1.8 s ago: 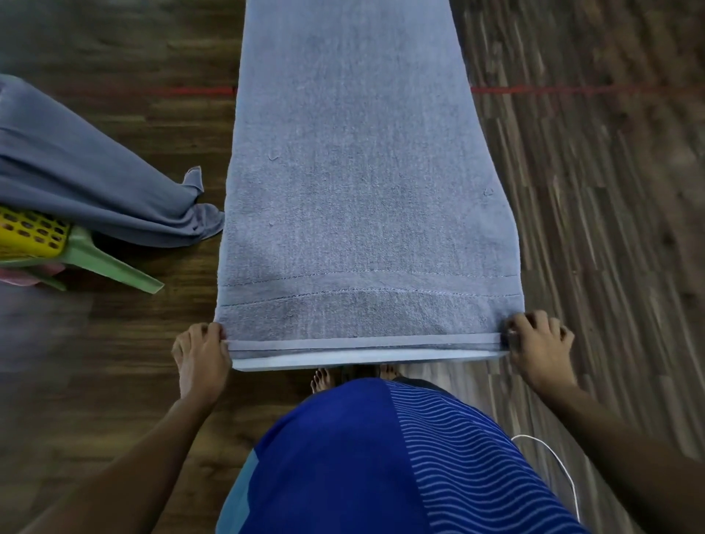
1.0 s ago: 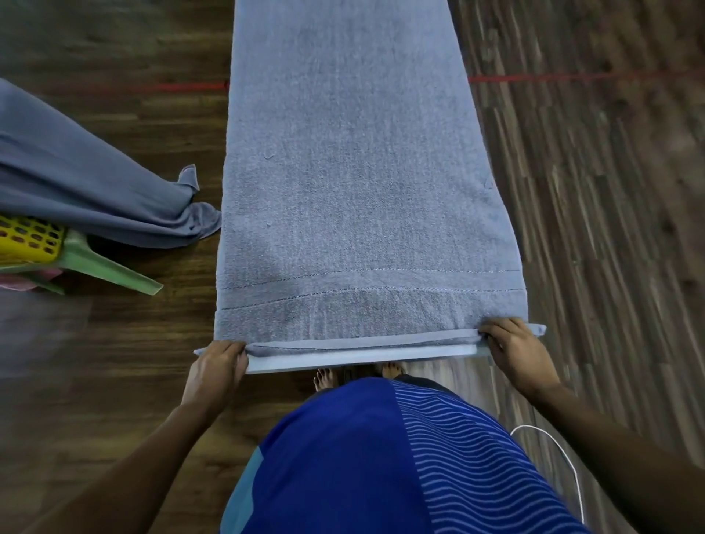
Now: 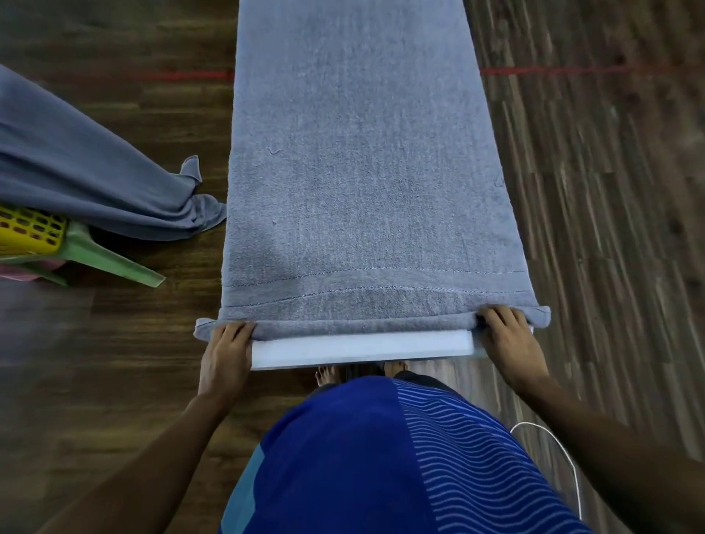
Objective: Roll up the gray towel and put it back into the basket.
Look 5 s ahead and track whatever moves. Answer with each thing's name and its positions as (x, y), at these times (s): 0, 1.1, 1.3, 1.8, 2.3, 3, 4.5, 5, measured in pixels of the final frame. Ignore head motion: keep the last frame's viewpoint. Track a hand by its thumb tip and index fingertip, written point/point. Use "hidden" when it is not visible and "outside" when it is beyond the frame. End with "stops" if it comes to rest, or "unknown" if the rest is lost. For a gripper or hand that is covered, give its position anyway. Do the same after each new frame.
gray towel: (366, 171) (366, 167) (366, 166) (365, 161) (364, 161) (364, 147) (364, 136) (363, 131)
left hand: (248, 346)/(250, 327) (231, 337)/(239, 323) (225, 334)/(234, 322) (215, 319)/(225, 326) (217, 324)/(222, 309) (213, 312)/(218, 321) (220, 295)/(223, 303) (228, 309)/(231, 295)
right hand: (487, 329)/(484, 320) (510, 313)/(503, 305) (522, 322)/(508, 306) (522, 299)/(514, 305) (523, 316)/(519, 298) (523, 293)/(524, 299) (521, 278)/(517, 280) (522, 295)/(514, 275)

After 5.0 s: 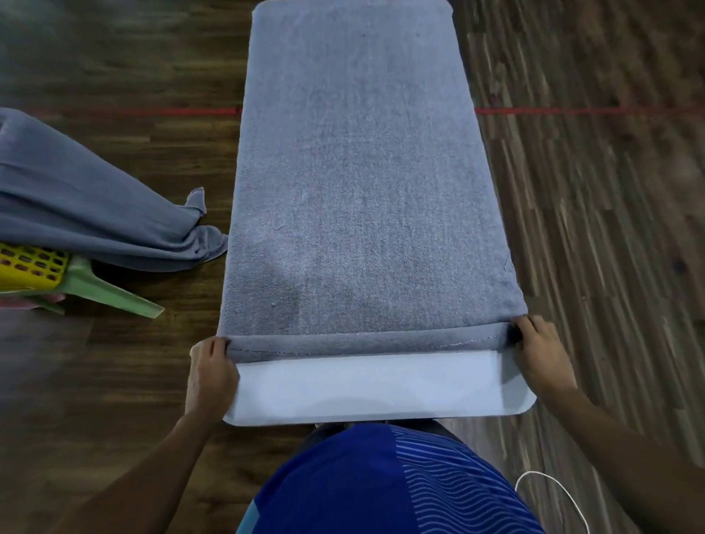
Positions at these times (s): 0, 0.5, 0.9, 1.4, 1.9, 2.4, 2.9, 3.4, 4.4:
gray towel: (363, 185) (363, 185) (365, 185) (363, 185) (362, 182) (363, 178) (360, 176) (361, 168) (363, 177)
left hand: (222, 362)/(226, 346) (223, 351)/(227, 339) (216, 340)/(218, 334) (215, 352)/(219, 333) (212, 337)/(214, 330) (223, 346)/(225, 334) (215, 337)/(220, 330) (218, 325)/(223, 318) (222, 323)/(229, 323)
right hand: (525, 352)/(517, 331) (521, 336)/(512, 328) (519, 328)/(521, 323) (520, 346)/(513, 322) (525, 317)/(522, 315) (514, 321)/(508, 311) (523, 324)/(519, 309) (513, 311)/(506, 300) (518, 310)/(516, 306)

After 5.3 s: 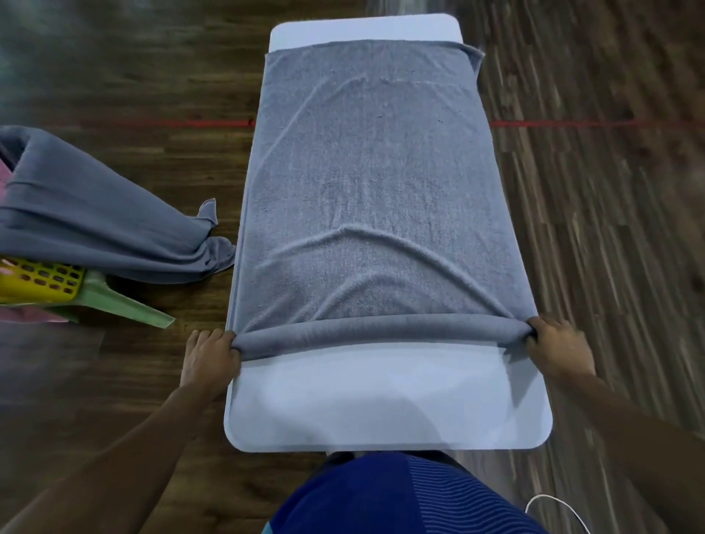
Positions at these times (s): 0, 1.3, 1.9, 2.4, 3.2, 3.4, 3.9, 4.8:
gray towel: (374, 204) (377, 217) (376, 222) (378, 222) (378, 229) (377, 228) (375, 229) (376, 236)
left hand: (230, 351)/(232, 349) (227, 341)/(227, 332) (233, 333)/(232, 331) (231, 358)/(234, 326) (238, 354)/(237, 333) (232, 362)/(235, 333) (266, 367)/(262, 328) (304, 347)/(304, 338)
right hand: (535, 340)/(532, 332) (536, 329)/(536, 317) (530, 323)/(534, 322) (529, 348)/(525, 321) (526, 353)/(524, 322) (529, 338)/(524, 316) (487, 358)/(484, 314) (448, 340)/(444, 330)

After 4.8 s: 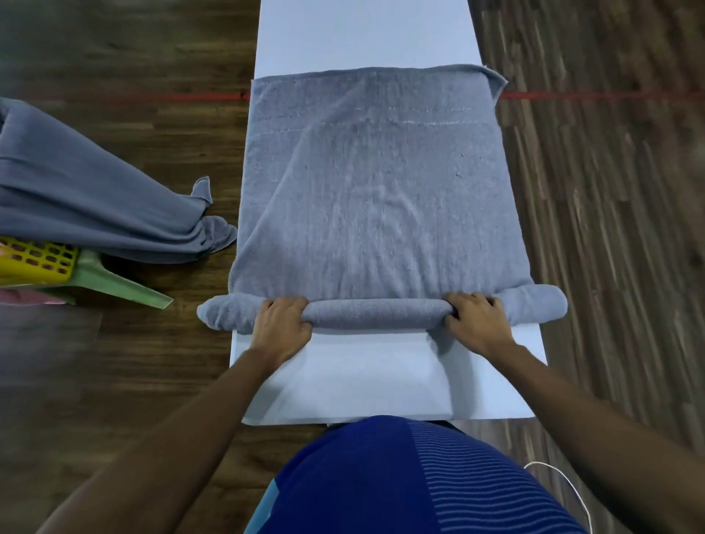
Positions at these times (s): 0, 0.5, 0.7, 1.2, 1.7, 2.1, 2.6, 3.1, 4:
gray towel: (378, 209) (378, 210) (377, 209) (380, 224) (380, 236) (379, 238) (381, 251) (382, 254) (382, 264)
left hand: (305, 322)/(305, 313) (300, 331)/(301, 297) (296, 318)/(295, 300) (306, 302)/(297, 292) (299, 319)/(294, 312) (286, 287)/(282, 283) (303, 327)/(305, 309) (308, 326)/(307, 296) (309, 306)/(308, 272)
right hand: (450, 314)/(446, 304) (441, 332)/(443, 300) (452, 312)/(447, 293) (449, 291)/(460, 282) (459, 324)/(455, 309) (457, 277)/(464, 268) (455, 334)/(446, 312) (433, 315)/(442, 289) (443, 309)/(438, 277)

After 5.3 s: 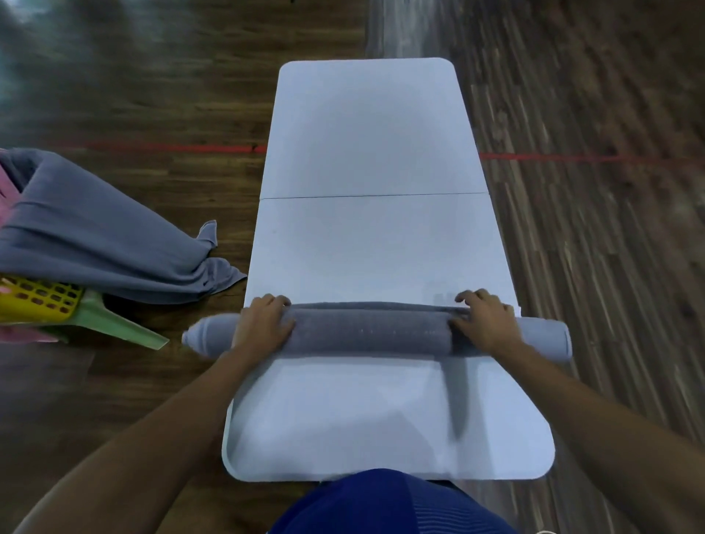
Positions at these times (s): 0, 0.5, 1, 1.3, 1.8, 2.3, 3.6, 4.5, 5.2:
gray towel: (377, 330) (376, 324) (371, 307) (376, 271) (385, 297) (375, 313) outside outside (0, 294)
left hand: (292, 317)/(287, 306) (297, 323)/(295, 319) (274, 346)/(252, 320) (331, 334)/(301, 330) (369, 351)/(340, 335) (309, 381)/(289, 359) outside outside outside
right hand: (450, 319)/(457, 304) (446, 330)/(445, 310) (466, 333)/(484, 318) (416, 323)/(441, 325) (383, 320)/(424, 321) (360, 341)/(411, 300) outside outside (4, 305)/(13, 277)

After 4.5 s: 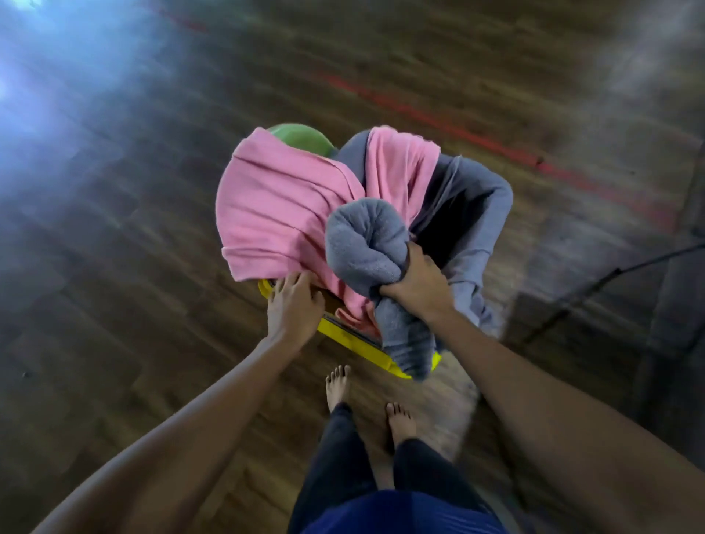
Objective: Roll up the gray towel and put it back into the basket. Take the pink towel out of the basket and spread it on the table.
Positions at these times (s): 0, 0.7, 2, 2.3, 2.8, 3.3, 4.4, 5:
gray towel: (380, 270) (350, 295) (363, 290) stops
gray towel: (471, 215) (471, 215) (474, 228) (481, 227) (481, 222) (486, 223) (488, 227) (489, 220)
left hand: (316, 297)/(313, 285) (322, 290)/(326, 284) (431, 337)/(431, 323) (435, 328)/(434, 325) (456, 305)/(456, 300) (452, 285)/(462, 277) (459, 297)/(466, 288) (481, 274)/(486, 270)
right hand: (374, 291)/(403, 249) (364, 321)/(370, 285) (445, 340)/(454, 321) (453, 332)/(458, 321) (464, 311)/(465, 302) (482, 289)/(478, 286) (508, 274)/(498, 286) (475, 300)/(481, 298)

